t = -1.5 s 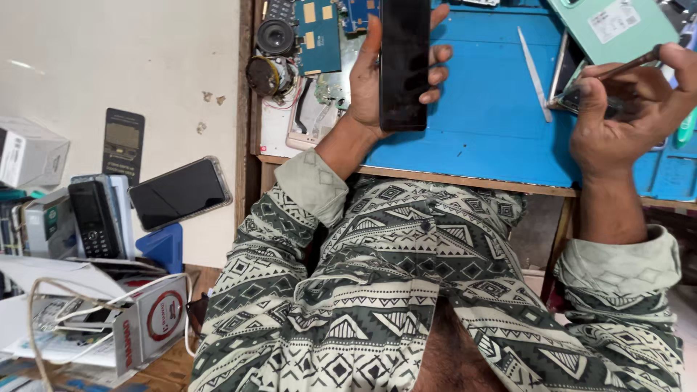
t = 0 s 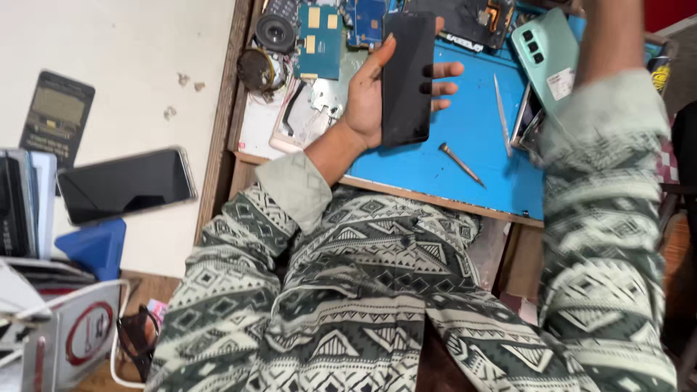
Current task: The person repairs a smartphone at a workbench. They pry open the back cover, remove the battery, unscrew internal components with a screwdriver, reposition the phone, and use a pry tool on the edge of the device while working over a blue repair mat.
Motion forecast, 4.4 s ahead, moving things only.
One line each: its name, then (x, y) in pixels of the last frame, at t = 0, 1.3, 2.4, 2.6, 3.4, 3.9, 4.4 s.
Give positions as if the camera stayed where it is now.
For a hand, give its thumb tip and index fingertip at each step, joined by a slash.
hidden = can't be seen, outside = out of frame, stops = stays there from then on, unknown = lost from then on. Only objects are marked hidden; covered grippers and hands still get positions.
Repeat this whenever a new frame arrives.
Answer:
black smartphone with open back: (407, 78) (408, 81) (545, 155) (547, 151) (451, 59) (419, 56) (422, 58)
red charging cable with white plug: hidden hidden outside (583, 151) (594, 145) (602, 140) (598, 132)
left hand: (387, 38)/(438, 21) (401, 52)/(445, 28) (571, 157)/(628, 133) (574, 144)/(626, 125) (431, 0)/(483, 23) (363, 9)/(424, 26) (363, 13)/(430, 26)

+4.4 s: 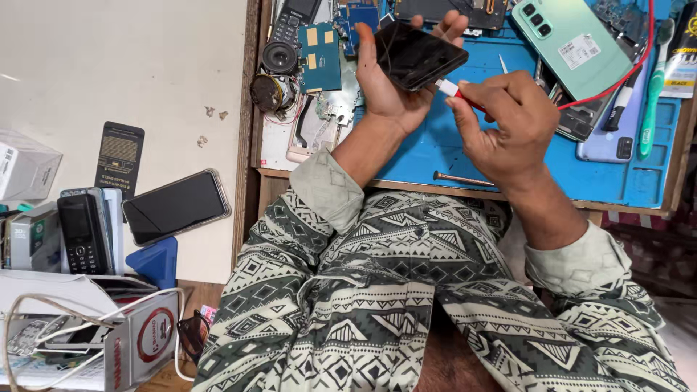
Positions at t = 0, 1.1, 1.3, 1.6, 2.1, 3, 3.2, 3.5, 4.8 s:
black smartphone with open back: (416, 53) (390, 47) (391, 48) (392, 45) (397, 46) (422, 62) (420, 64) (415, 61) (429, 67)
red charging cable with white plug: (604, 95) (636, 91) (635, 92) (632, 86) (625, 90) (630, 81) stops
left hand: (354, 24)/(418, 22) (392, 22)/(387, 2) (395, 22)/outside (400, 26)/(406, 8) (413, 28)/(421, 19) (372, 38)/(447, 40) (370, 42)/(442, 44) (367, 39)/(437, 41) (372, 36)/(463, 37)
right hand: (448, 97)/(463, 88) (474, 87)/(482, 85) (474, 88)/(480, 84) (469, 92)/(473, 87) (466, 98)/(468, 96) (461, 118)/(456, 122) (459, 121)/(453, 122) (456, 119)/(449, 121) (454, 125)/(452, 130)

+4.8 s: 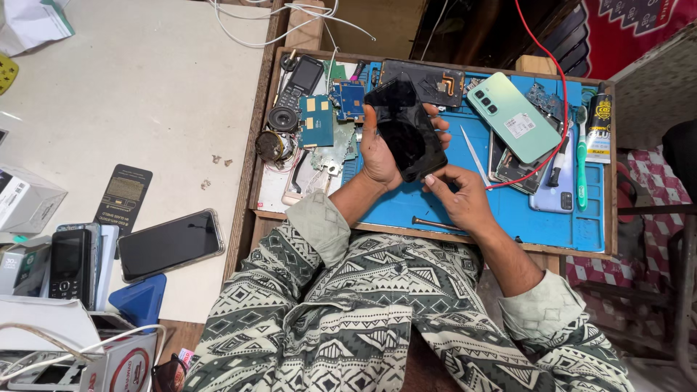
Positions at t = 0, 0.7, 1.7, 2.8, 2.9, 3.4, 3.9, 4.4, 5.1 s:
black smartphone with open back: (405, 131) (406, 132) (431, 107) (419, 132) (423, 136) (430, 141) (434, 143) (434, 144) (437, 148)
red charging cable with white plug: (560, 147) (559, 149) (552, 147) (524, 149) stops
left hand: (361, 105)/(431, 110) (362, 105)/(434, 110) (406, 111)/(438, 115) (409, 138)/(446, 102) (412, 144)/(447, 114) (420, 149)/(449, 151) (426, 150)/(459, 145) (427, 150)/(459, 146) (436, 155)/(463, 144)
right hand: (428, 179)/(426, 183) (427, 179)/(427, 183) (441, 167)/(438, 171) (435, 173)/(445, 161) (448, 154)/(454, 145) (444, 131)/(448, 127) (448, 130)/(458, 128) (444, 132)/(451, 126) (452, 135)/(459, 132)

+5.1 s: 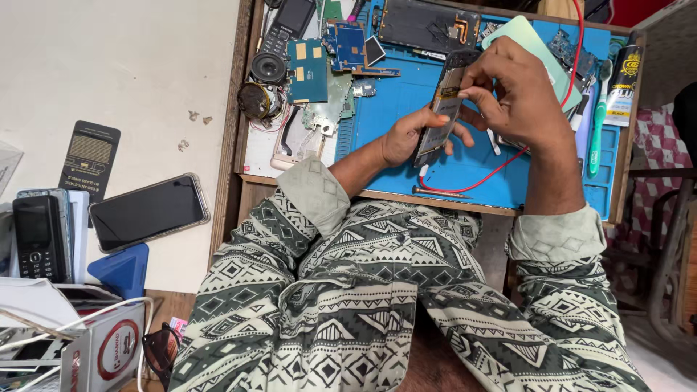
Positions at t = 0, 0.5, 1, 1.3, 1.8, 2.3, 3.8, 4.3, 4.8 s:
black smartphone with open back: (444, 107) (445, 105) (439, 98) (439, 99) (441, 101) (435, 102) (433, 100) (422, 99) (398, 82)
left hand: (442, 115)/(472, 102) (441, 110)/(472, 99) (432, 102)/(475, 88) (434, 101)/(473, 95) (437, 102)/(470, 106) (430, 100)/(465, 98) (421, 77)/(468, 84) (389, 64)/(452, 67) (355, 61)/(416, 58)
right hand: (464, 92)/(472, 89) (462, 90)/(474, 87) (470, 72)/(474, 28) (457, 76)/(468, 36) (453, 78)/(468, 38) (453, 73)/(460, 37) (448, 76)/(453, 38) (453, 69)/(464, 28) (419, 181)/(436, 125)

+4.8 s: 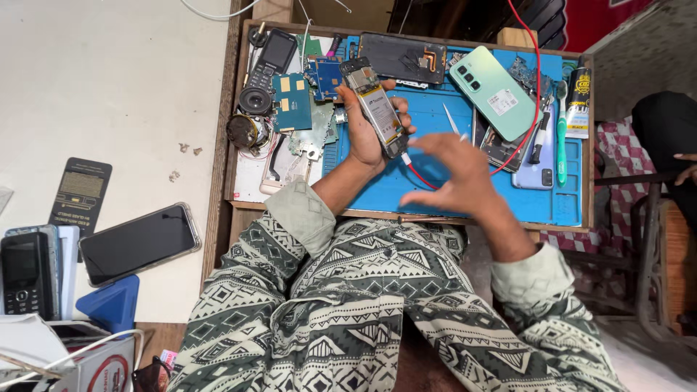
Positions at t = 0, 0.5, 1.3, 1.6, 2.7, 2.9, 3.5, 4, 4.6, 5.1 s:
black smartphone with open back: (376, 108) (397, 113) (408, 110) (402, 104) (412, 110) (407, 105) (405, 106) (406, 110) (405, 110) (405, 121)
red charging cable with white plug: (529, 134) (540, 138) (560, 126) (560, 122) (552, 126) (555, 126) (557, 133) (554, 134) (556, 133) (541, 143)
left hand: (335, 91)/(391, 86) (382, 95)/(392, 83) (428, 122)/(426, 106) (420, 114)/(418, 97) (431, 129)/(429, 112) (428, 124)/(425, 107) (428, 130)/(423, 112) (429, 135)/(424, 111) (429, 130)/(423, 111) (418, 120)/(417, 114)
right hand: (401, 197)/(413, 145) (418, 162)/(429, 144) (452, 147)/(458, 134) (455, 144)/(465, 129) (455, 150)/(466, 143) (451, 144)/(464, 134) (450, 147)/(467, 141) (449, 151)/(465, 146) (447, 147)/(466, 139) (464, 142)/(469, 134)

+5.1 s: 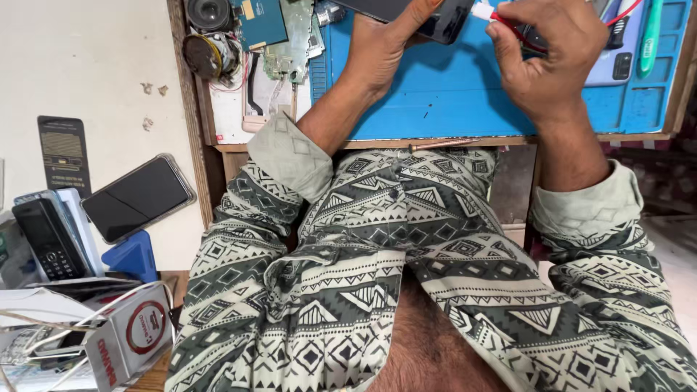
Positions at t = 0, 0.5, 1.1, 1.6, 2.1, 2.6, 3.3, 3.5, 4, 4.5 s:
black smartphone with open back: (414, 9) (411, 12) outside outside outside outside outside outside outside outside
small copper-coloured screwdriver: (444, 144) (441, 147) (435, 41) (469, 0) hidden hidden hidden hidden hidden hidden
red charging cable with white plug: (621, 15) (564, 33) (564, 33) (564, 33) outside outside outside outside (539, 21) (539, 13)
left hand: (431, 4)/outside outside outside outside (457, 20)/(459, 14) (450, 28)/(450, 17) (443, 29)/(438, 20) (460, 33)/(455, 24) (470, 31)/(471, 22) (478, 28)/(471, 30)
right hand: (497, 31)/(505, 17) (459, 164)/(463, 136) (446, 45)/(438, 31) (472, 30)/(487, 5) (506, 13)/(516, 2) (491, 24)/(499, 4) (479, 30)/(489, 13) (488, 30)/(499, 12) (507, 22)/(516, 6) (513, 25)/(516, 5)

